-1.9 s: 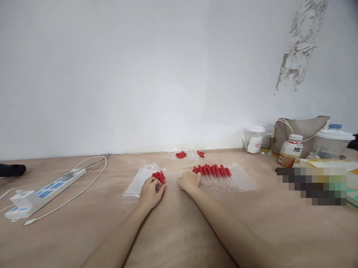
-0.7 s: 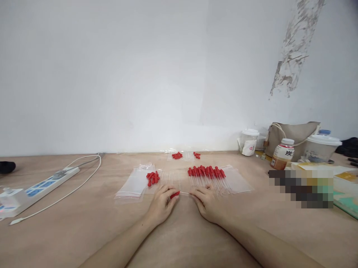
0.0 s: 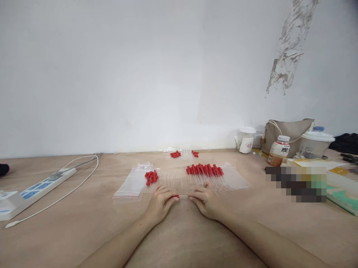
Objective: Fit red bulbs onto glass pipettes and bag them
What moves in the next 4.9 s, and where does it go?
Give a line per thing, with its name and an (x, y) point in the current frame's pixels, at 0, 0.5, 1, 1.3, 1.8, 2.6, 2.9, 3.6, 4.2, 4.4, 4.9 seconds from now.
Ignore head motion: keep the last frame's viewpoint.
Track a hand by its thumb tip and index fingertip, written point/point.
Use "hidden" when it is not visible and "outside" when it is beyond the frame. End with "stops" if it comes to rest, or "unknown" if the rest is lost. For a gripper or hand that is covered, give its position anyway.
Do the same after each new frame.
red rubber bulb: (176, 197) (176, 201) (177, 201) (176, 197) (185, 171) stops
glass pipette: (186, 197) (188, 200) (187, 201) (187, 198) (186, 181) stops
red rubber bulb: hidden hidden hidden hidden hidden hidden (152, 181) (176, 194) (179, 199) (179, 201) (178, 203)
glass pipette: hidden hidden hidden hidden hidden hidden (186, 182) (187, 191) (188, 198) (188, 200) (189, 202)
left hand: (179, 198)/(180, 199) (182, 202)/(182, 204) (182, 202)/(182, 204) (177, 198)/(179, 190) (154, 183)/(152, 180) (147, 184)/(150, 179) (152, 183)/(154, 174) (175, 196)/(177, 183) (180, 201)/(183, 204) (181, 203)/(183, 207) (182, 204)/(183, 207)
right hand: (193, 197)/(187, 198) (192, 200)/(191, 204) (190, 199)/(191, 206) (190, 198)/(190, 202) (187, 176)/(188, 182) (187, 179)/(188, 182) (191, 177)/(190, 175) (198, 193)/(189, 191) (193, 198)/(188, 200) (194, 199)/(190, 202) (191, 201)/(192, 207)

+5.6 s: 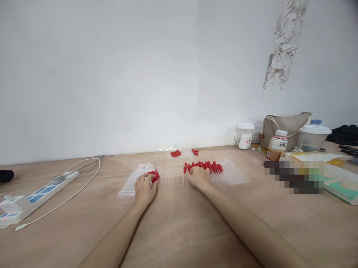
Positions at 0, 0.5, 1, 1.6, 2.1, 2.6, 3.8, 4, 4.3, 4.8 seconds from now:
red rubber bulb: hidden hidden hidden hidden (157, 183) (178, 189) (177, 191) (179, 195) (179, 197) (179, 199)
glass pipette: hidden hidden (177, 178) (194, 185) (197, 185) (190, 189) (188, 194) (189, 194) (189, 195) (189, 197)
left hand: (156, 181)/(156, 177) (156, 181)/(157, 180) (154, 182)/(157, 177) (152, 181)/(155, 178) (161, 183)/(160, 183) (178, 191)/(182, 190) (180, 191)/(182, 193) (181, 194)/(183, 198) (183, 198)/(184, 201) (183, 199)/(183, 201)
right hand: (189, 171)/(191, 178) (184, 173)/(187, 176) (178, 177)/(180, 178) (200, 185)/(202, 187) (202, 185)/(198, 184) (198, 189)/(193, 190) (193, 195)/(191, 197) (196, 193)/(192, 197) (198, 194)/(192, 197) (191, 196)/(190, 200)

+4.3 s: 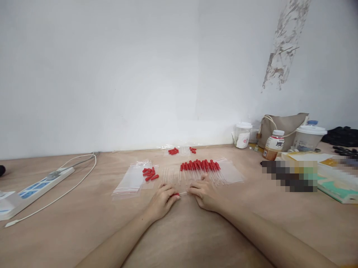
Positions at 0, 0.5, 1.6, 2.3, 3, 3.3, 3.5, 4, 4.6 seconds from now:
red rubber bulb: (176, 194) (175, 196) (183, 167) hidden hidden hidden hidden hidden hidden
glass pipette: (185, 193) (185, 195) (183, 176) hidden hidden hidden hidden hidden hidden
red rubber bulb: hidden hidden (155, 177) (160, 181) (166, 197) (168, 195) (172, 191) (177, 190) (177, 198)
glass pipette: hidden hidden hidden hidden (192, 184) (190, 188) (188, 190) (186, 192) (186, 197)
left hand: (179, 196)/(180, 198) (179, 197)/(179, 199) (152, 179)/(153, 179) (157, 185)/(159, 185) (163, 194)/(176, 192) (166, 192)/(172, 193) (170, 192)/(174, 191) (178, 191)/(181, 193) (180, 198)/(181, 201)
right hand: (194, 192)/(188, 195) (187, 193)/(187, 198) (184, 169)/(186, 171) unknown

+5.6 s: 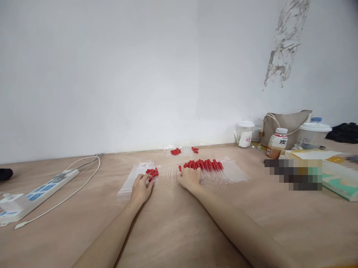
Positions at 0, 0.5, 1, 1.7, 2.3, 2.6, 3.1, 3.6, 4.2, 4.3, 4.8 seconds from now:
red rubber bulb: hidden (149, 177) (159, 182) (177, 192) (177, 192) (179, 196) (178, 198) (179, 200) (200, 175) (192, 172) (179, 168)
glass pipette: hidden hidden (172, 176) (189, 188) (189, 189) (189, 193) (190, 196) (189, 198) (197, 178) (190, 179) (180, 178)
left hand: (152, 181)/(152, 178) (151, 179)/(151, 176) (160, 183)/(161, 183) (181, 195)/(181, 192) (181, 194)/(182, 191) (182, 197)/(184, 198) (183, 199)/(182, 200) (183, 199)/(183, 201) (154, 174)/(154, 169) (153, 172)/(153, 167) (158, 177)/(159, 173)
right hand: (181, 174)/(184, 177) (176, 173)/(180, 175) (175, 172)/(177, 176) (201, 189)/(192, 187) (199, 190)/(190, 188) (199, 191)/(189, 191) (196, 194)/(194, 197) (192, 195)/(193, 202) (195, 175)/(198, 182) (191, 172)/(194, 180) (186, 173)/(188, 179)

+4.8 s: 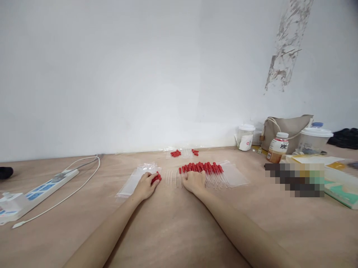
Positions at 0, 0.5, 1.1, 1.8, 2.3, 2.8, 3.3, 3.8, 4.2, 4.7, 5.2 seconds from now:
red rubber bulb: hidden hidden (158, 179) (170, 185) (175, 190) (178, 194) (177, 199) (178, 196) (203, 174) (190, 171) hidden
glass pipette: hidden hidden (179, 174) (191, 185) (187, 190) (188, 194) (188, 198) (187, 196) (199, 178) (188, 179) hidden
left hand: (157, 179)/(158, 174) (156, 181)/(156, 178) (158, 180)/(159, 179) (168, 186)/(173, 183) (177, 191)/(179, 186) (180, 194)/(182, 197) (182, 200)/(183, 203) (181, 198)/(183, 198) (156, 182)/(156, 179) (155, 183)/(156, 175) (158, 184)/(166, 175)
right hand: (185, 175)/(188, 181) (176, 177)/(179, 180) (183, 177)/(184, 179) (203, 191)/(192, 186) (196, 193)/(190, 193) (194, 194)/(187, 195) (193, 196)/(192, 200) (190, 198)/(191, 204) (199, 176)/(201, 184) (189, 172)/(192, 178) (173, 178)/(176, 178)

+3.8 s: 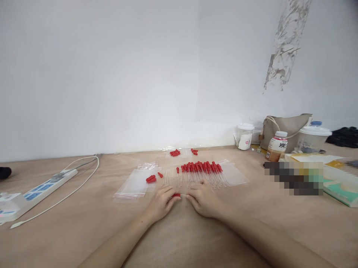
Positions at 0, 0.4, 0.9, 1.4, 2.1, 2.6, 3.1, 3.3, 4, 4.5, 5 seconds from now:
red rubber bulb: (177, 195) (202, 173) (189, 171) hidden hidden hidden hidden hidden hidden hidden hidden
glass pipette: (186, 195) (199, 178) (188, 178) hidden hidden hidden hidden hidden hidden hidden hidden
red rubber bulb: hidden hidden hidden hidden (167, 179) (170, 180) (175, 191) (177, 193) (178, 195) (175, 198) (175, 194)
glass pipette: hidden hidden hidden (173, 178) (187, 177) (192, 185) (187, 190) (187, 190) (187, 194) stops
left hand: (180, 197)/(182, 198) (155, 182)/(155, 178) (154, 182)/(155, 174) (157, 183)/(165, 175) (165, 182)/(166, 175) (170, 181)/(172, 179) (176, 193)/(177, 192) (178, 195)/(180, 193) (178, 196)/(181, 200) (180, 198)/(179, 202) (178, 195)/(180, 194)
right hand: (189, 198)/(190, 203) (198, 175)/(200, 183) (188, 171)/(191, 177) (172, 177)/(175, 178) (191, 181)/(192, 183) (199, 187)/(192, 185) (195, 191)/(191, 192) (194, 191)/(190, 193) (193, 192)/(187, 194) (191, 195)/(189, 199) (188, 195)/(189, 199)

